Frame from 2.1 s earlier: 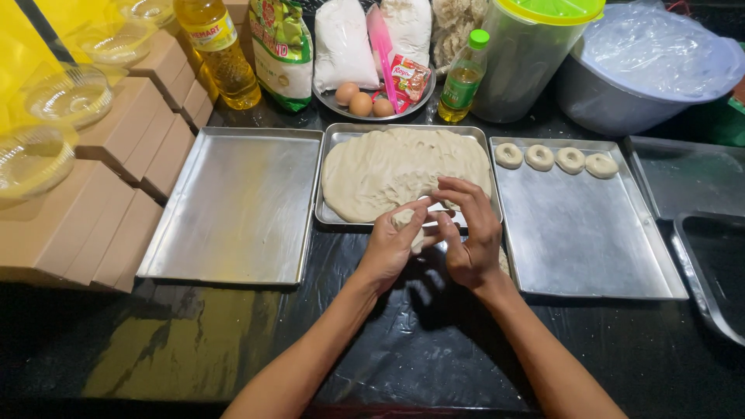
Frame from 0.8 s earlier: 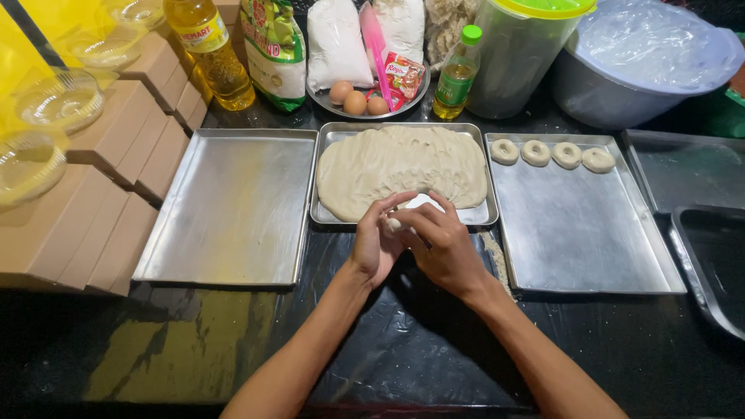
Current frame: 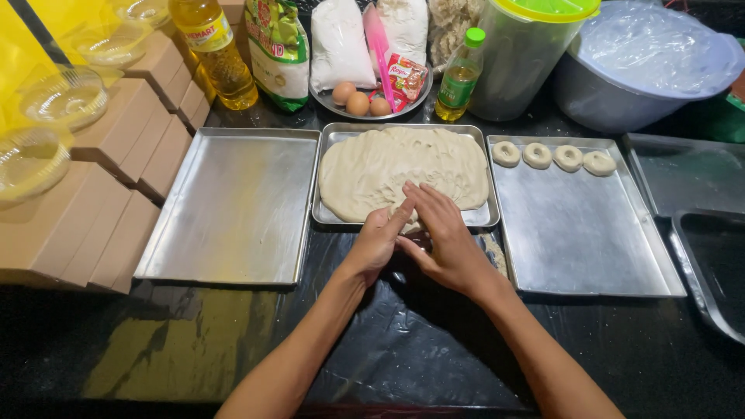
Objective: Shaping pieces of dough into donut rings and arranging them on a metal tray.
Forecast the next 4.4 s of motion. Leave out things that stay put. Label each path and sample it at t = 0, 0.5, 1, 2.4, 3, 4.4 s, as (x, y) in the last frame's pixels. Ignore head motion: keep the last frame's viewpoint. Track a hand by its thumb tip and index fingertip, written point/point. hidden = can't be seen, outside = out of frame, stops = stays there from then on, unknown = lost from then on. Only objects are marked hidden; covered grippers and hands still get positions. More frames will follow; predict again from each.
small dough piece: (407, 221) (412, 220) (406, 220) (404, 228) (406, 233) (410, 248)
left hand: (407, 201)/(423, 209) (400, 193)/(438, 223) (414, 206)/(429, 225) (389, 192)/(418, 241) (409, 213)/(428, 201) (424, 210)/(441, 224)
right hand: (401, 242)/(405, 188) (418, 230)/(402, 206) (421, 237)/(419, 175) (445, 200)/(430, 186) (451, 199)/(437, 185) (443, 204)/(432, 191)

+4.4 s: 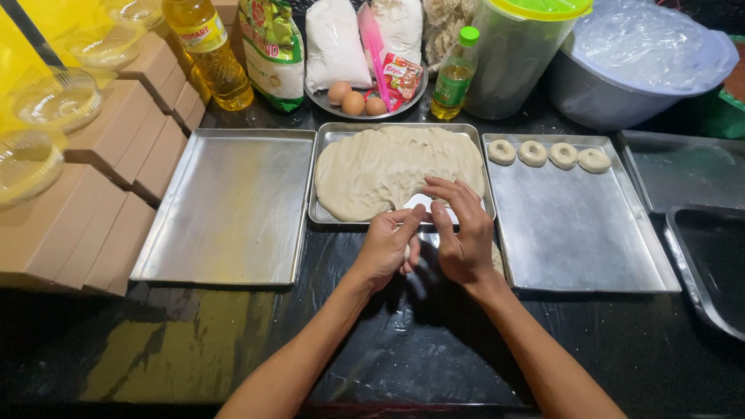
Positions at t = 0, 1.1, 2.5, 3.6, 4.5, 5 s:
small dough piece: (406, 247) hidden hidden hidden hidden (388, 254)
left hand: (420, 208)/(437, 223) (391, 191)/(420, 197) (340, 185)/(402, 177) (363, 199)/(426, 196) (393, 210)/(454, 219) (344, 193)/(389, 169)
right hand: (438, 202)/(427, 190) (440, 198)/(440, 211) (357, 284)/(369, 210) (354, 297)/(363, 220) (414, 242)/(412, 189) (381, 266)/(394, 202)

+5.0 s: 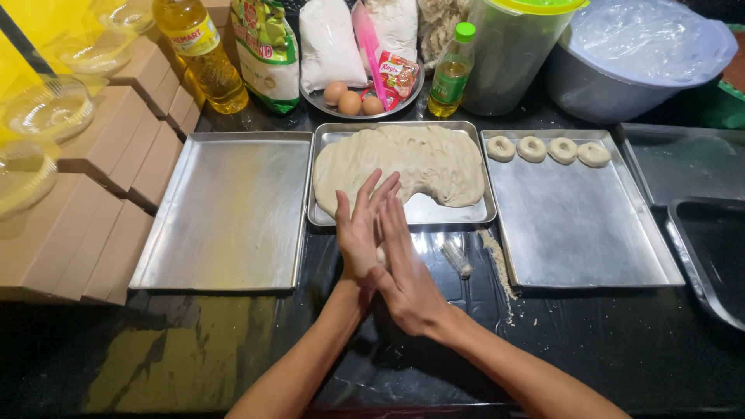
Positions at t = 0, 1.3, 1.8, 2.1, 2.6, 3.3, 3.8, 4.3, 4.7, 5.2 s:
small dough piece: (382, 255) (429, 244) (434, 249) (438, 252) (414, 218) (416, 225) (417, 227) (417, 225) (421, 228) (425, 231)
left hand: (335, 195)/(381, 169) (399, 215)/(449, 212) (385, 207)/(431, 204) (434, 234)/(455, 229) (421, 225)/(412, 187) (431, 238)/(413, 189) (426, 229)/(411, 188) (431, 234)/(411, 188) (425, 224)/(411, 189) (421, 218)/(408, 188)
right hand: (374, 267)/(386, 203) (439, 209)/(447, 167) (391, 263)/(395, 196) (462, 200)/(462, 161) (413, 246)/(406, 193) (412, 249)/(400, 208) (410, 247)/(400, 210) (412, 248)/(402, 202) (413, 246)/(402, 209) (405, 246)/(408, 215)

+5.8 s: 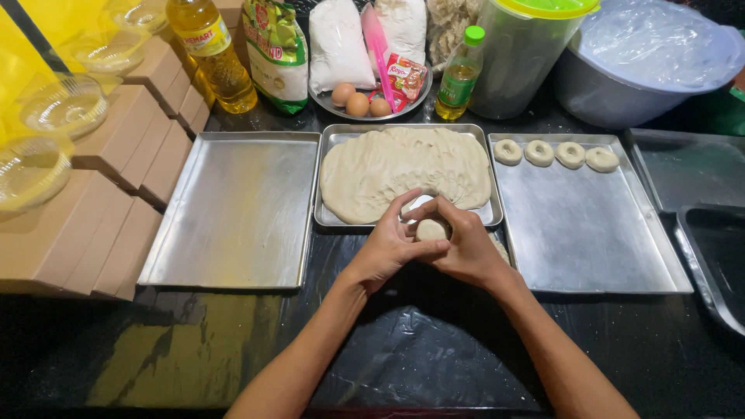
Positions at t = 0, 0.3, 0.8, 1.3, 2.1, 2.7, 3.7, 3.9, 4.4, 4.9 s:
left hand: (442, 247)/(427, 189) (440, 245)/(424, 189) (438, 240)/(411, 185) stops

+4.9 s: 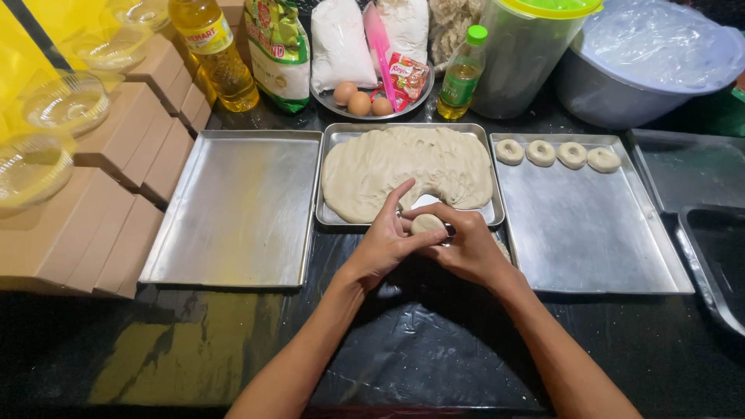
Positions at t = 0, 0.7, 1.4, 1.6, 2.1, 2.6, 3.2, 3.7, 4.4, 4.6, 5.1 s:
left hand: (439, 235)/(413, 181) (438, 237)/(415, 188) (438, 241)/(415, 185) (440, 242)/(417, 184) (405, 200)/(411, 185) (400, 200)/(409, 186) (439, 239)/(415, 189) (438, 243)/(412, 188) (441, 246)/(414, 183) stops
right hand: (417, 246)/(412, 215) (415, 247)/(412, 221) (417, 252)/(404, 220) (414, 251)/(406, 219) (406, 249)/(406, 217) (406, 260)/(403, 208) (416, 246)/(416, 208) (412, 252)/(407, 226) (416, 250)/(416, 221) (417, 252)/(416, 229) (415, 254)/(418, 238)

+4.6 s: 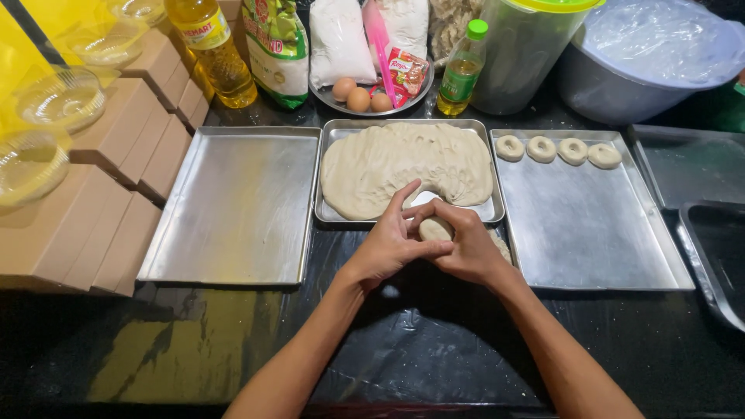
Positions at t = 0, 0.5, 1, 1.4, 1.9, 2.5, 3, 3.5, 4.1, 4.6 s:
small dough piece: (434, 232) (437, 234) (427, 220) (418, 218) (412, 242) stops
small clear tube cutter: hidden hidden hidden hidden hidden hidden (462, 263) (462, 262) (433, 229) (420, 230)
left hand: (444, 248)/(418, 180) (444, 248)/(419, 181) (397, 191)/(407, 179) (380, 183)/(397, 175) (389, 185)/(395, 177) (404, 215)/(400, 214) (406, 266)/(399, 232) (392, 259)/(389, 251) (392, 258)/(391, 252) (415, 214)/(405, 213)
right hand: (419, 249)/(418, 226) (417, 251)/(420, 235) (417, 234)/(415, 198) (417, 233)/(417, 199) (409, 241)/(407, 228) (418, 242)/(419, 233) (437, 238)/(449, 230) (446, 259)/(466, 242) (433, 231)/(432, 215) (428, 234)/(424, 216)

